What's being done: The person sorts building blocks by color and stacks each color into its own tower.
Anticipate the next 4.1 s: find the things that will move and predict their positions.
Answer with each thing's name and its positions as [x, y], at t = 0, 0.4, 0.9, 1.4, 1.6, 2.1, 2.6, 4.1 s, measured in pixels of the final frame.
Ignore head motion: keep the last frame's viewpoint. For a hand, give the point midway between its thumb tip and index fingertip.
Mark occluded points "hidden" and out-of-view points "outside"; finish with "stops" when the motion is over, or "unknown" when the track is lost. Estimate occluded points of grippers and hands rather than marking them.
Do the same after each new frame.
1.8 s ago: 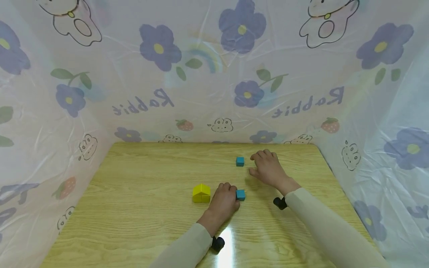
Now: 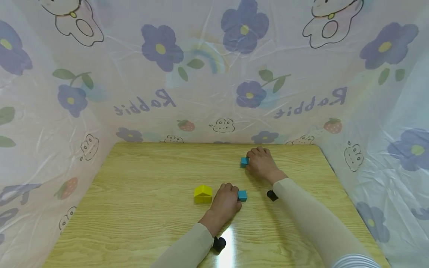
blue cube block: [245, 162] [250, 163] [254, 176] [256, 190] [255, 193] stops
right hand: [250, 161] [254, 165] [259, 179] [262, 193] [260, 195] [257, 196] [256, 197] [269, 171]

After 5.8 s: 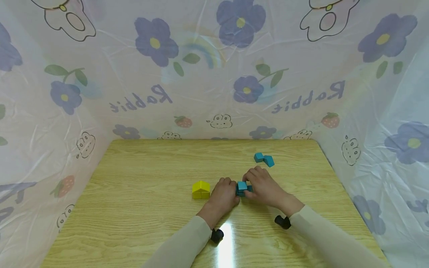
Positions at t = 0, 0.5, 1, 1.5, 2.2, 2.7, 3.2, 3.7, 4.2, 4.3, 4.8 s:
right hand: [247, 188] [247, 189] [246, 189] [246, 188] [254, 171] [260, 164] [263, 157] [264, 156] [263, 158] stops

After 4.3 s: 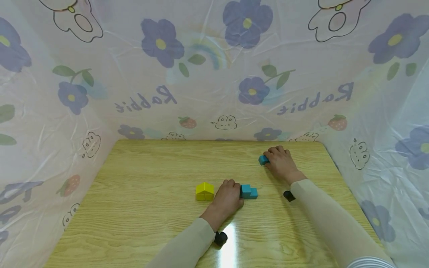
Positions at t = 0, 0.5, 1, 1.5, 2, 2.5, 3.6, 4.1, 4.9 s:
blue cube block: [263, 159] [262, 160] [260, 165] [259, 172] [257, 183] [255, 188] stops
right hand: [268, 160] [265, 160] [265, 166] [264, 173] [261, 185] [260, 190] [257, 191] [262, 176] [276, 161]

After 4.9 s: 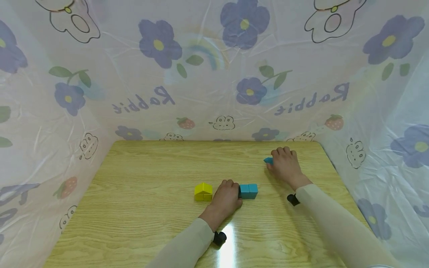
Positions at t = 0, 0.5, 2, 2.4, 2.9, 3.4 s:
blue triangular block: [269, 161] [269, 161] [252, 180] [250, 185] stops
right hand: [274, 161] [276, 164] [257, 181] [255, 186] stops

